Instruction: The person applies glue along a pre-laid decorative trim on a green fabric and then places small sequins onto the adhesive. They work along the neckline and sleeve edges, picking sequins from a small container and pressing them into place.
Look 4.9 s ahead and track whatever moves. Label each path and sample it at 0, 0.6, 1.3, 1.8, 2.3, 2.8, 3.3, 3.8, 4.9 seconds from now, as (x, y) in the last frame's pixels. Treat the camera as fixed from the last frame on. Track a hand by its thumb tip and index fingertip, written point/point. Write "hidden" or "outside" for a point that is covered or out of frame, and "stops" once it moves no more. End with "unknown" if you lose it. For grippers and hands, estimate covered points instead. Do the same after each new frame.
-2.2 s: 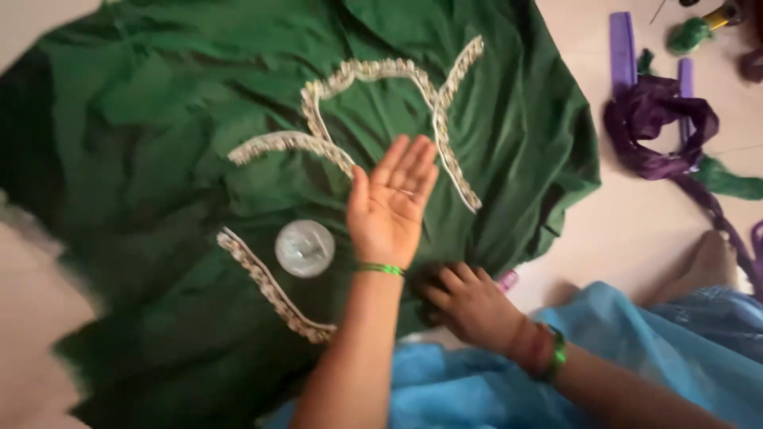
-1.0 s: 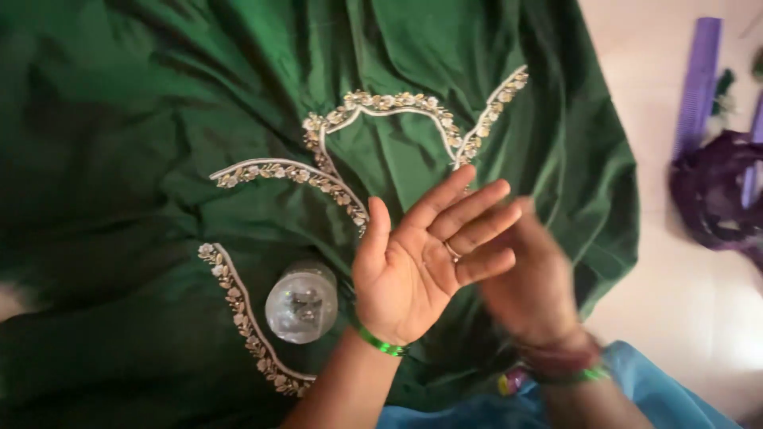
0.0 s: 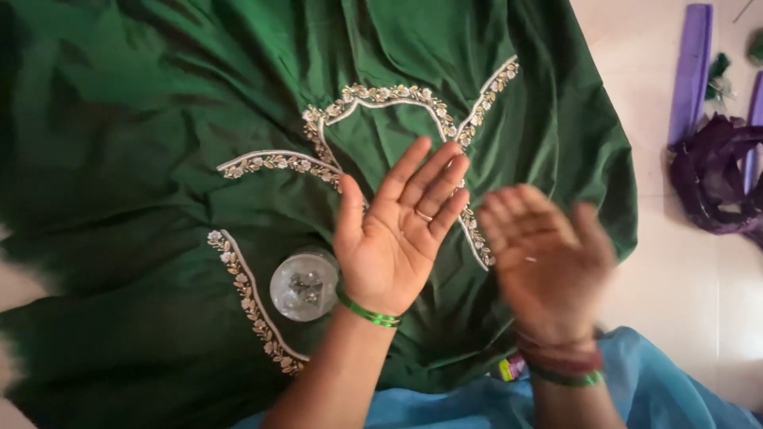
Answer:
left hand: (347, 173)/(437, 142) (439, 198)/(512, 191) (455, 219)/(513, 225) (459, 218)/(517, 225) (457, 218)/(518, 224) (448, 215)/(506, 219) (466, 224)/(522, 219) (457, 213)/(514, 218) (447, 213)/(501, 216)
right hand: (567, 207)/(498, 196) (457, 264)/(428, 230) (312, 308)/(315, 308) (336, 304)/(333, 298) (334, 314)/(334, 308) (340, 311)/(341, 308) (353, 275)/(337, 271) (342, 300)/(312, 283) (350, 303)/(347, 297)

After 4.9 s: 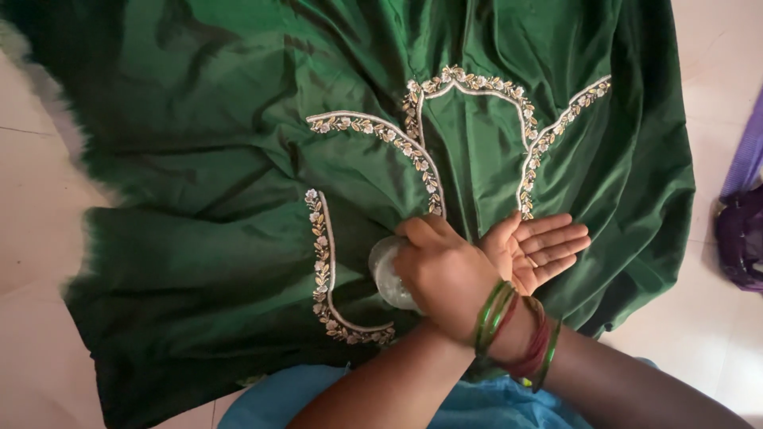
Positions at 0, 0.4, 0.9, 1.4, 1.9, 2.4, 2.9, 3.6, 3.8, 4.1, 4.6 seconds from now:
green fabric with embroidered trim: (391, 169) (391, 169) (391, 169) (391, 169) (391, 169) (391, 169) (391, 169) (383, 155) (372, 155) (383, 148) (383, 148)
small bunch of silver sequins: hidden hidden hidden hidden (517, 248) (518, 247) (471, 241) (428, 225) (429, 225) (450, 224) (469, 233)
left hand: (515, 209)/(567, 222) (517, 205)/(573, 218) (502, 202)/(555, 213) (479, 192)/(533, 195) (506, 182)/(579, 185) (511, 182)/(589, 189) (456, 188)/(513, 180) (397, 179)/(446, 162) (402, 180)/(451, 166) (422, 174)/(480, 164) (444, 178)/(519, 178)
right hand: (413, 276)/(410, 269) (402, 274)/(386, 244) (386, 276)/(387, 263) (381, 296)/(360, 275) (550, 258)/(532, 238) (546, 259)/(545, 240) (607, 175)/(614, 151) (592, 99)/(609, 61) (499, 44)/(498, 5) (532, 105)/(546, 74) (480, 247)/(483, 231)

